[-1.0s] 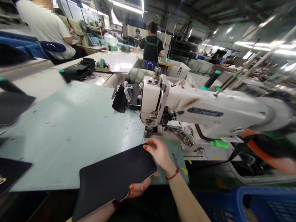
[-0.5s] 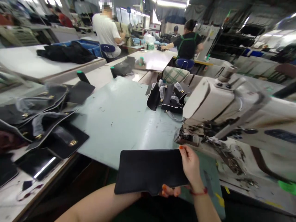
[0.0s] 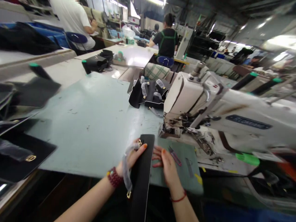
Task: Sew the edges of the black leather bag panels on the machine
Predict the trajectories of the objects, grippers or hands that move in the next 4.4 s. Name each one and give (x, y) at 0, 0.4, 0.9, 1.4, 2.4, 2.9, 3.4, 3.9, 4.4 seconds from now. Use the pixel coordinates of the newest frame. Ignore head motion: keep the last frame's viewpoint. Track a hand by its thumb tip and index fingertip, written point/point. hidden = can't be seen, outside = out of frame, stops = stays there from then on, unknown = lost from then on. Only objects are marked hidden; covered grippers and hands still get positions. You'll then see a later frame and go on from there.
black leather panel with wrapped handle: (139, 176) (143, 172) (137, 167) (145, 138) (155, 104) (155, 104) (155, 104) hidden hidden
black leather panel with wrapped handle: (9, 126) (9, 126) (9, 126) (9, 126) (129, 152) (135, 139) (148, 117) (149, 116) (150, 118)
left hand: (146, 144)/(147, 144) (135, 144)/(137, 140) (133, 137)/(134, 135) (37, 147)/(34, 140) (121, 183)/(128, 170) (136, 149)/(137, 145) (151, 123)/(149, 125) (154, 122)/(153, 121) (154, 131)/(156, 137)
right hand: (161, 149)/(154, 148) (152, 152)/(148, 148) (148, 149)/(146, 149) unknown

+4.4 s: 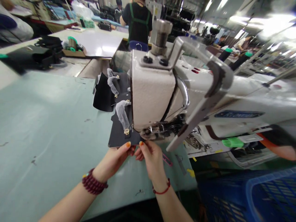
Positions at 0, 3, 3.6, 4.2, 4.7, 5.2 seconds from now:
black leather panel with wrapped handle: (127, 104) (127, 104) (127, 104) (127, 104) (127, 104) (93, 90)
black leather panel with wrapped handle: (124, 125) (119, 145) (112, 160) (112, 155) (111, 152) (111, 152)
pink thread snips: (166, 159) (166, 159) (166, 159) (166, 159) (154, 161) (134, 163)
left hand: (130, 142)/(135, 147) (108, 168)/(111, 156) (131, 152)/(134, 139) (129, 155)/(131, 136) (134, 111)/(132, 119) (113, 101)/(115, 115)
right hand: (140, 141)/(137, 151) (144, 147)/(144, 159) (142, 144)/(142, 155) (144, 144)/(143, 155) (168, 158)/(166, 155) (133, 162)/(127, 168)

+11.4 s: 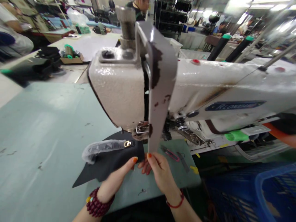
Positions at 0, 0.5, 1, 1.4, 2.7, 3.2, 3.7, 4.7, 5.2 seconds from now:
black leather panel with wrapped handle: (110, 157) (106, 159) (112, 156) (119, 152) (108, 148) (108, 147) (107, 146) (103, 154) (103, 150)
right hand: (148, 152)/(141, 165) (142, 153)/(140, 164) (142, 155)/(144, 168) (144, 153)/(145, 165) (144, 147)/(137, 162) (139, 151)/(136, 161) (137, 151)/(135, 160) (141, 150)/(142, 163) (140, 147)/(142, 159)

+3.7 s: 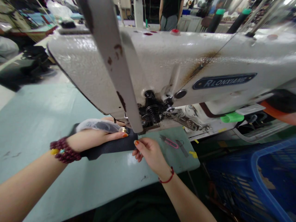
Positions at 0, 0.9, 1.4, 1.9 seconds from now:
black leather panel with wrapped handle: (105, 138) (103, 146) (101, 142) (106, 135)
left hand: (124, 134)/(128, 133) (132, 134)/(130, 130) (130, 132)/(131, 127) (124, 137)/(126, 132)
right hand: (134, 140)/(134, 149) (139, 140)/(142, 152) (138, 137)/(141, 149) (137, 131)/(142, 145)

